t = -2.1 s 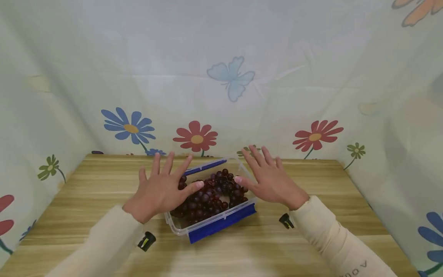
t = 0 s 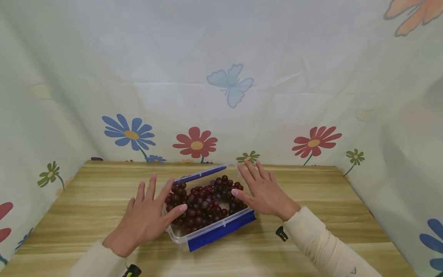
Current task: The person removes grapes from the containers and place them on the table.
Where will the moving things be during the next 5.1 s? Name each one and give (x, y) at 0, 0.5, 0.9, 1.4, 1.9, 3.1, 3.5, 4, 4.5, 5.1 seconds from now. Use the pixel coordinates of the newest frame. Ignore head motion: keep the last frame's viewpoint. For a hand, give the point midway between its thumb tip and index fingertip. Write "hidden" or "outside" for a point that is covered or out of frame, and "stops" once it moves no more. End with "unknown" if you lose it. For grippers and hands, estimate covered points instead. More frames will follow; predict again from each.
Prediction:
left hand: (177, 190) (174, 193) (172, 193) (171, 193) (167, 195) stops

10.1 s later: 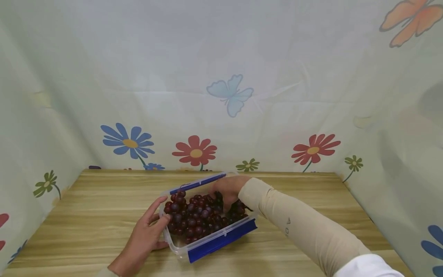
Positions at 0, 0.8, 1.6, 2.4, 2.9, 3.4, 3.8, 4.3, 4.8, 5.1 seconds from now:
bunch of dark red grapes: (232, 204) (232, 204) (232, 204) (232, 204) (232, 204) (232, 204) (232, 204) (229, 213) stops
right hand: (216, 205) (219, 206) (218, 205) (217, 205) (215, 209) (217, 205) (217, 208) (222, 212) stops

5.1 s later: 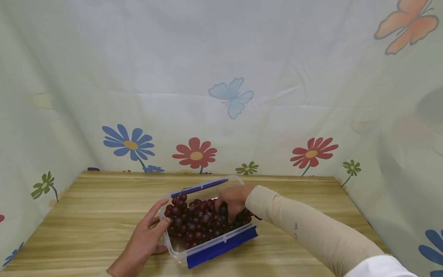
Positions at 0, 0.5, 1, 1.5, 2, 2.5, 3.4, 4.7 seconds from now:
bunch of dark red grapes: (232, 211) (231, 209) (228, 205) (227, 204) (229, 203) (231, 202) (240, 192) (268, 182)
right hand: (220, 217) (219, 212) (218, 204) (217, 203) (220, 200) (221, 199) (229, 190) (255, 179)

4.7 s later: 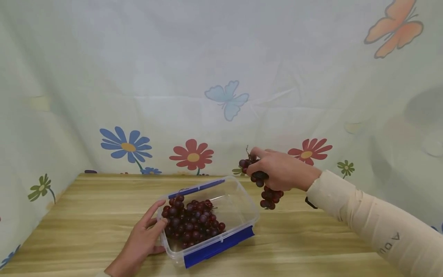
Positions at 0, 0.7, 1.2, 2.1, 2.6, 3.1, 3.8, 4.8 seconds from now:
bunch of dark red grapes: (264, 182) (271, 184) (276, 193) (277, 206) (277, 207) (275, 206) (273, 205) (269, 203)
right hand: (251, 179) (260, 181) (265, 189) (265, 203) (266, 204) (263, 201) (259, 197) (254, 194)

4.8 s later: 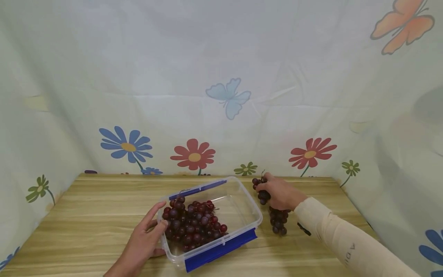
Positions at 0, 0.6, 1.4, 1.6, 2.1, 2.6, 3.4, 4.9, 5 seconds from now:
right hand: (256, 195) (252, 195) (251, 188) (251, 186) (248, 182) (236, 177) (216, 184) (189, 206) (188, 207)

